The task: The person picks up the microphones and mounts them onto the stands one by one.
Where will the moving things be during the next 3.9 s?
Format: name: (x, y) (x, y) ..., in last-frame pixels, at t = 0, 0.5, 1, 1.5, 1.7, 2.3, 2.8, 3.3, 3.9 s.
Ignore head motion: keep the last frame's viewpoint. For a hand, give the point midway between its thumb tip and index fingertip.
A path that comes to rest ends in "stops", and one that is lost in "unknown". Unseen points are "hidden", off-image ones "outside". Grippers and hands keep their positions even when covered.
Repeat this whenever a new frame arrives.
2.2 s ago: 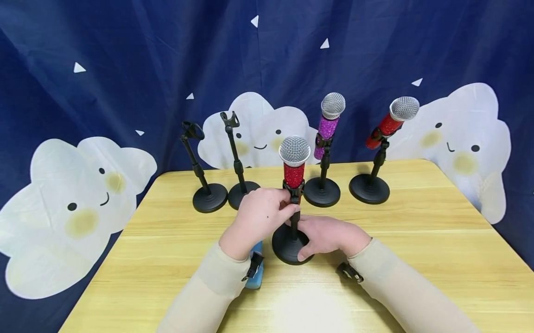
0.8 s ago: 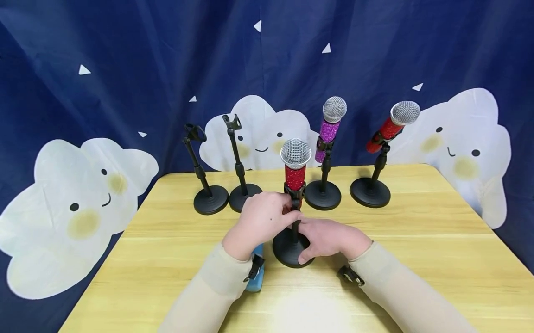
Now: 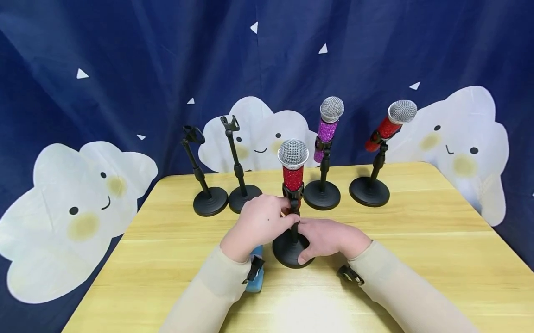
black stand with red glitter microphone: (294, 203) (293, 202) (293, 203) (291, 209) (290, 205) (278, 168) (278, 161) (278, 157) (278, 157)
left hand: (295, 218) (294, 220) (295, 221) (285, 246) (283, 263) (276, 221) (276, 210) (262, 205) (217, 215)
right hand: (298, 250) (296, 250) (294, 249) (299, 247) (303, 257) (288, 216) (287, 205) (287, 209) (250, 246)

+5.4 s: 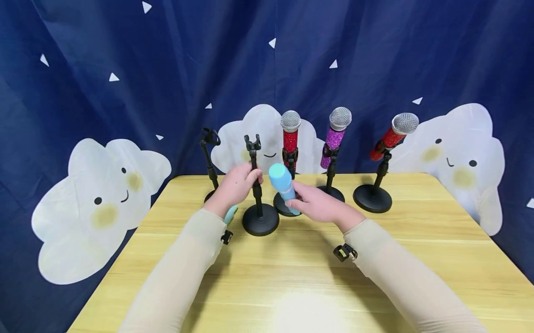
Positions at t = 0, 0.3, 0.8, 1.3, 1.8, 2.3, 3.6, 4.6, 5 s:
black microphone stand: (256, 189) (278, 204) (314, 219) stops
light blue microphone: (285, 188) (304, 167) (329, 142) (330, 129) (331, 136) (338, 136) (341, 144) (336, 148) (336, 148)
left hand: (260, 175) (283, 191) (321, 210) (326, 212) (324, 212) (324, 213) (326, 219) stops
right hand: (283, 197) (293, 177) (320, 149) (313, 160) (312, 164) (315, 167) (309, 251) (308, 258) (312, 261)

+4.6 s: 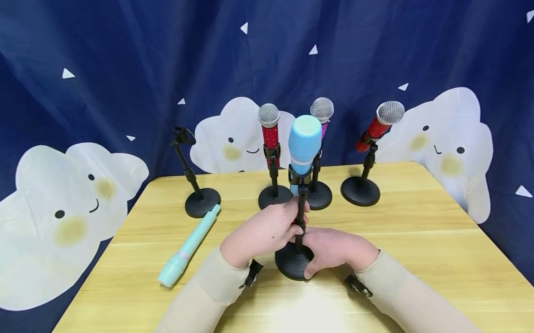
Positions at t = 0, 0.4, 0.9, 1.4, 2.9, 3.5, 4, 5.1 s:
black microphone stand: (300, 223) (300, 223) (299, 222) (300, 223) (299, 237) stops
light blue microphone: (302, 155) (303, 154) (300, 154) (302, 157) (302, 186) stops

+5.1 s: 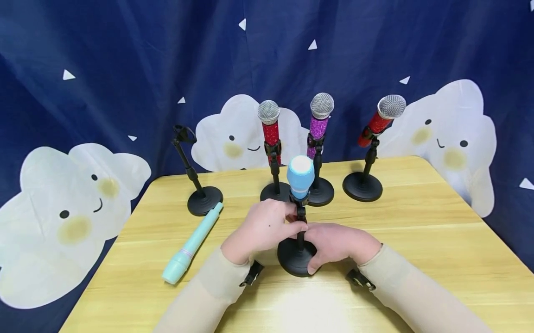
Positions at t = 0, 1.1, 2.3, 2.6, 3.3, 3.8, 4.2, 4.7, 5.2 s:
black microphone stand: (300, 233) (300, 233) (235, 190) (234, 181) (234, 180) stops
light blue microphone: (300, 184) (300, 184) (227, 151) (227, 142) stops
mint green microphone: (192, 244) (192, 244) (192, 244) (192, 244) (192, 244) (173, 258) (189, 260) (167, 234) (217, 195)
left hand: (302, 227) (299, 231) (235, 222) (235, 212) (234, 207) (195, 199) (177, 196) (177, 159) (186, 161)
right hand: (304, 262) (303, 259) (242, 227) (241, 215) (242, 212) (198, 246) (202, 252) (196, 230) (228, 187)

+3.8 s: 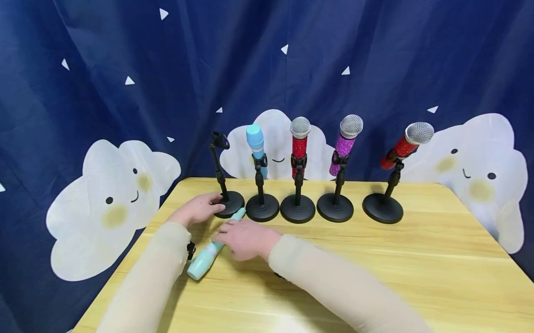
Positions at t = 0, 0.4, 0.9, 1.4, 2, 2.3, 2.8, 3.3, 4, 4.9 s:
black microphone stand: (220, 177) (220, 177) (220, 177) (221, 180) (250, 212) (290, 226) (322, 234) stops
mint green microphone: (215, 246) (226, 251) (220, 221) (263, 194) (288, 178) (309, 168) (341, 159) (342, 157) (347, 164) (343, 164)
left hand: (221, 201) (205, 196) (210, 162) (219, 165) (250, 199) (294, 215) (329, 222) stops
right hand: (221, 245) (223, 251) (222, 229) (255, 193) (282, 174) (300, 166) (325, 171) (323, 176) (324, 177) (322, 220)

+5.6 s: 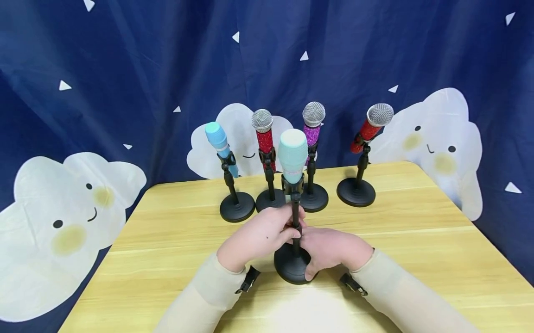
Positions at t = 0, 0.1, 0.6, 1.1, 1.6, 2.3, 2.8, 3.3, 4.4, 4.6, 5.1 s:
mint green microphone: (293, 165) (293, 165) (292, 167) (291, 172) (291, 177) (291, 186) stops
right hand: (297, 264) (299, 265) (305, 268) stops

